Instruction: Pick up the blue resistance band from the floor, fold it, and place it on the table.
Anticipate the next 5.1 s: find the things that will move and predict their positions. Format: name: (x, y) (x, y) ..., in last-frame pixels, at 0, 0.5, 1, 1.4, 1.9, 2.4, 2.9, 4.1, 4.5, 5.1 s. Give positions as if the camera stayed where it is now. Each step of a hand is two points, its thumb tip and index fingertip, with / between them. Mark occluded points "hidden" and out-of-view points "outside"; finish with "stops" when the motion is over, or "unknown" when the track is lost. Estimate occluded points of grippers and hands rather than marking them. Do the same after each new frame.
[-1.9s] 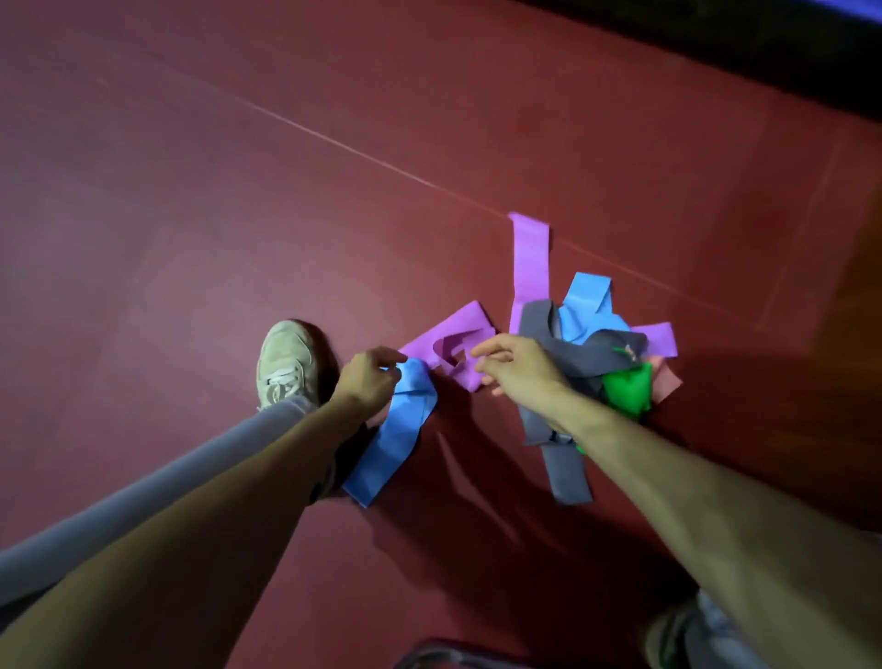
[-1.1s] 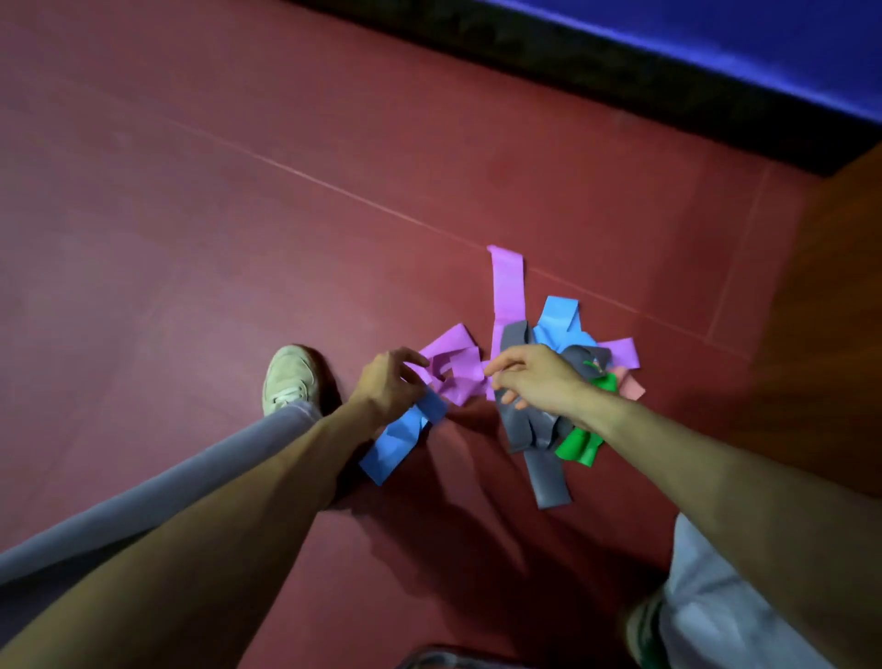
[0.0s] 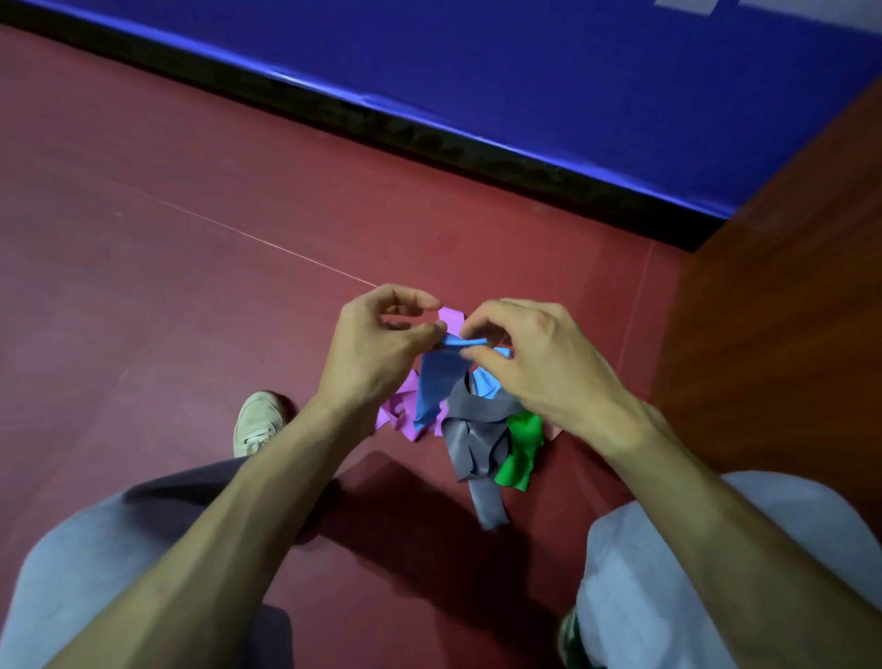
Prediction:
blue resistance band: (441, 372) (481, 345) (460, 313) (423, 313) (389, 296) (443, 331) (448, 328) (408, 310) (390, 301) (375, 287)
left hand: (436, 331)/(439, 313) (435, 313)/(469, 304) (446, 293)/(457, 284) (376, 245)/(379, 231) (311, 241)/(314, 228) (402, 298)/(383, 276) (456, 334)/(437, 303) (388, 247)/(402, 243) (363, 234)/(371, 224) (350, 225)/(335, 201)
right hand: (463, 350)/(464, 339) (488, 310)/(477, 303) (517, 319)/(480, 271) (459, 350)/(465, 356) (454, 324)/(443, 306) (464, 307)/(465, 275) (460, 305)/(459, 263) (426, 348)/(421, 331) (413, 357)/(423, 345) (419, 354)/(411, 337)

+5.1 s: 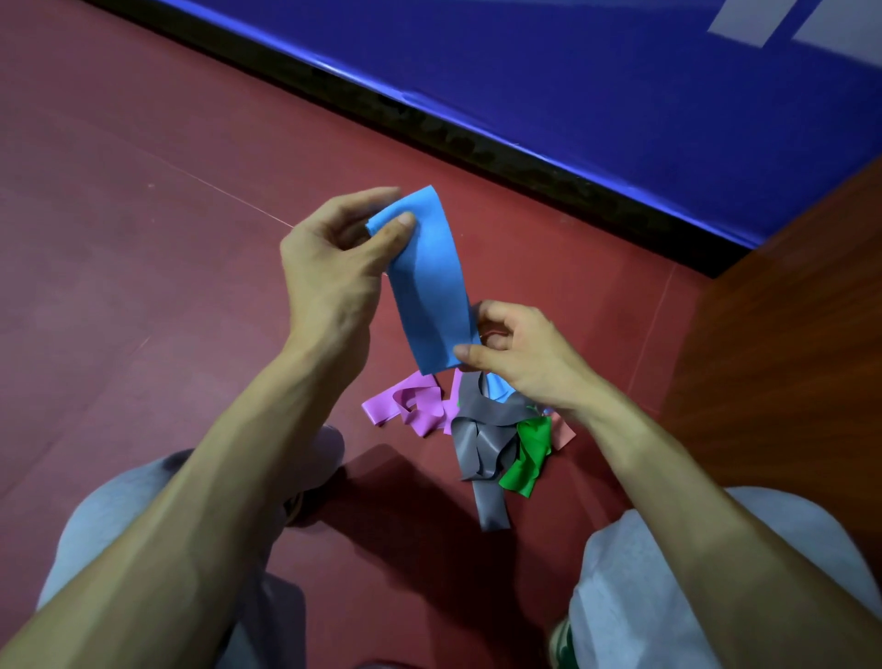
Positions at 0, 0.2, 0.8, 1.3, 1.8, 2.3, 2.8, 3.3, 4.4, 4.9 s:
blue resistance band: (429, 281) (422, 280) (435, 282) (457, 343) (521, 348) hidden hidden hidden hidden hidden
left hand: (411, 219)/(399, 194) (402, 214)/(393, 187) (417, 228)/(409, 197) (483, 300)/(472, 252) (516, 315)/(531, 286) unknown
right hand: (454, 351)/(451, 334) (458, 350)/(450, 332) (465, 343)/(459, 328) (486, 293)/(485, 291) (541, 284)/(539, 281) unknown

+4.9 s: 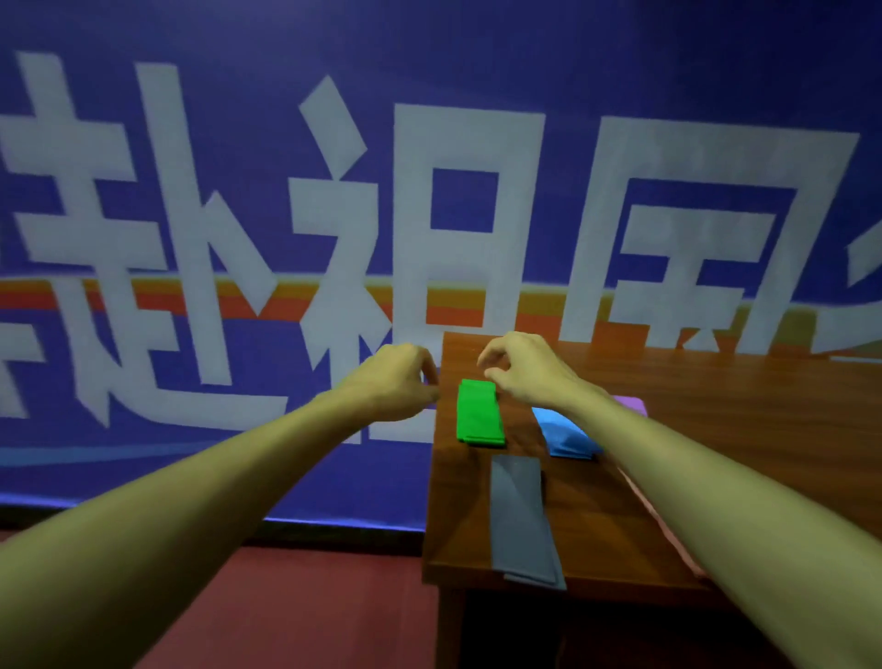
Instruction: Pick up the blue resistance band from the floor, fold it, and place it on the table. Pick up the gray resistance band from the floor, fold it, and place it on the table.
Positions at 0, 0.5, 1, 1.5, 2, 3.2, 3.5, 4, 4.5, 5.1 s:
gray resistance band: outside outside outside outside outside outside outside (188, 654) (181, 667) outside
left hand: (434, 385)/(436, 382) (133, 528)/(147, 523) outside outside outside outside/(172, 661) outside/(166, 662) outside outside/(183, 636) (166, 658)/(167, 660)
right hand: (491, 371)/(480, 368) (239, 522)/(243, 508) outside outside outside (183, 660)/(183, 661) outside/(188, 651) (215, 621)/(214, 603) (196, 641)/(189, 626) (215, 616)/(217, 613)

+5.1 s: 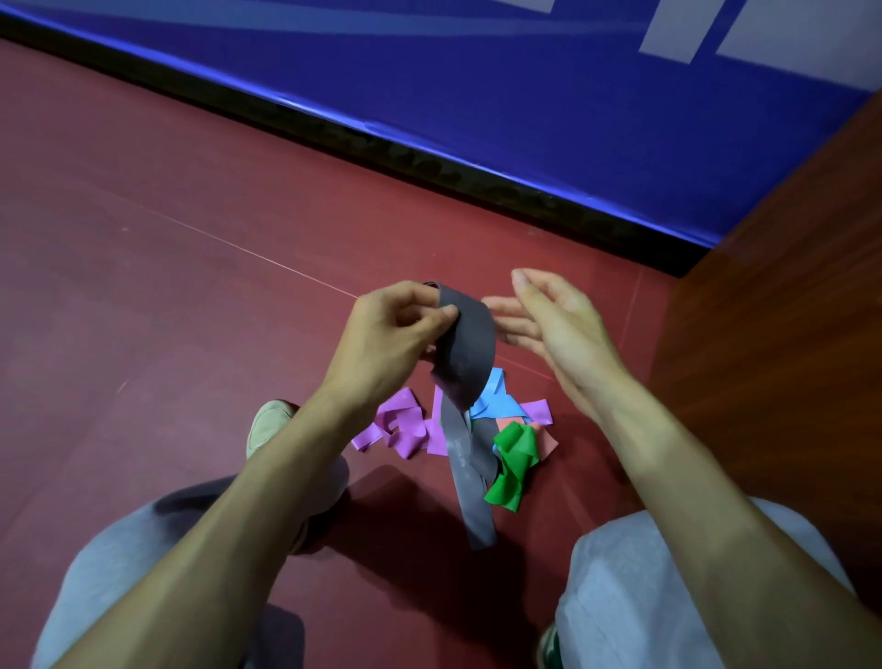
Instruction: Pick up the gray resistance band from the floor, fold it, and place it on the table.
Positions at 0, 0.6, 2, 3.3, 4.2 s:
gray resistance band: (464, 348) (433, 336) (467, 315) (431, 304) (504, 414)
left hand: (451, 310)/(453, 314) (385, 281)/(383, 277) (418, 267)/(434, 267) (396, 252)/(406, 248) (502, 318)/(516, 314)
right hand: (509, 276)/(502, 272) (453, 344)/(455, 330) (504, 264)/(484, 329) (459, 362)/(442, 332) (525, 315)/(537, 299)

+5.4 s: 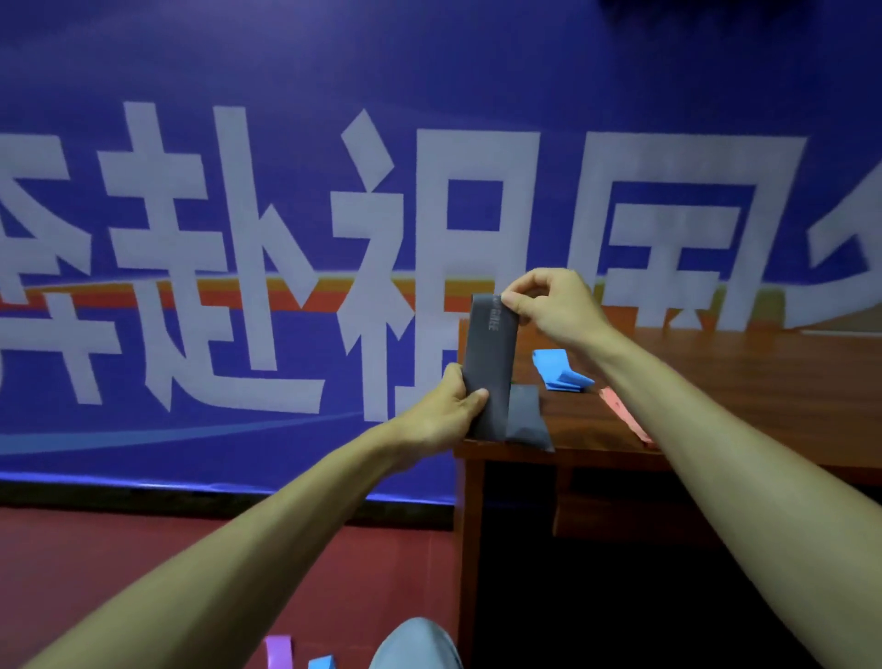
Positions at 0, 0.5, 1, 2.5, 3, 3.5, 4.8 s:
gray resistance band: (489, 366) (539, 393) (527, 400) (530, 411) (515, 430) hidden hidden
left hand: (483, 384)/(480, 380) (512, 396)/(520, 415) (509, 393)/(511, 408) (517, 415)/(508, 419) (363, 408)/(372, 406) (216, 550)/(221, 547) outside
right hand: (504, 295)/(503, 299) (530, 340)/(530, 341) (521, 355)/(524, 357) (529, 374)/(528, 378) (412, 386)/(408, 389) (280, 538)/(285, 531) outside

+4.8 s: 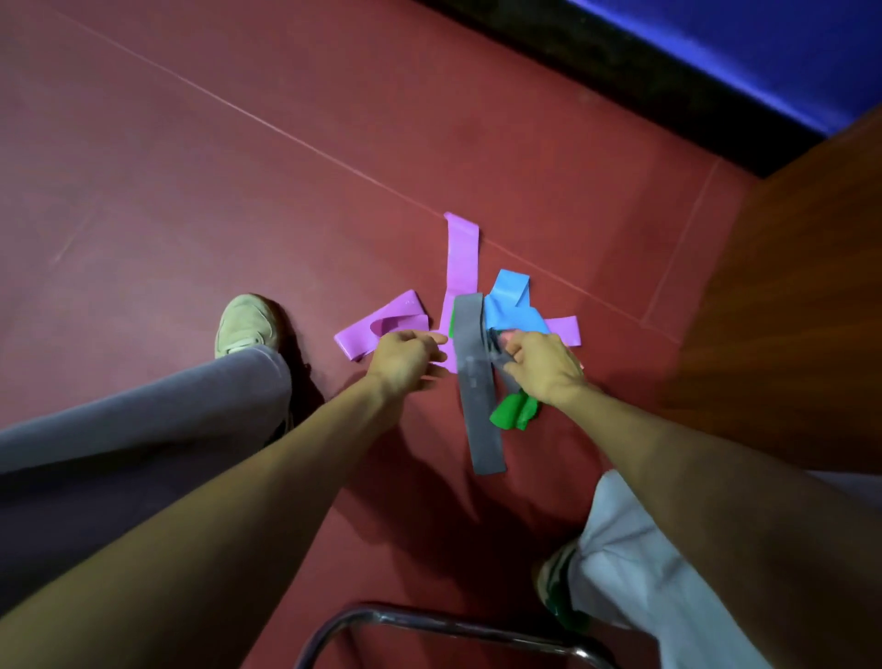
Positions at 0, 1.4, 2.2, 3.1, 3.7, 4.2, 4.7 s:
gray resistance band: (503, 361) (548, 276) (585, 300) (483, 121) (620, 272) (592, 232) (592, 163)
left hand: (431, 348)/(448, 342) (508, 191)/(514, 186) (588, 185)/(536, 221) (363, 46)/(363, 50) (551, 206)/(542, 166) (554, 185)/(555, 134) (494, 88)/(518, 114)
right hand: (505, 367)/(508, 366) (549, 326)/(533, 281) (614, 167)/(616, 154) (556, 201)/(562, 173) (561, 205)/(604, 168) (625, 142)/(640, 144) (599, 154)/(544, 170)

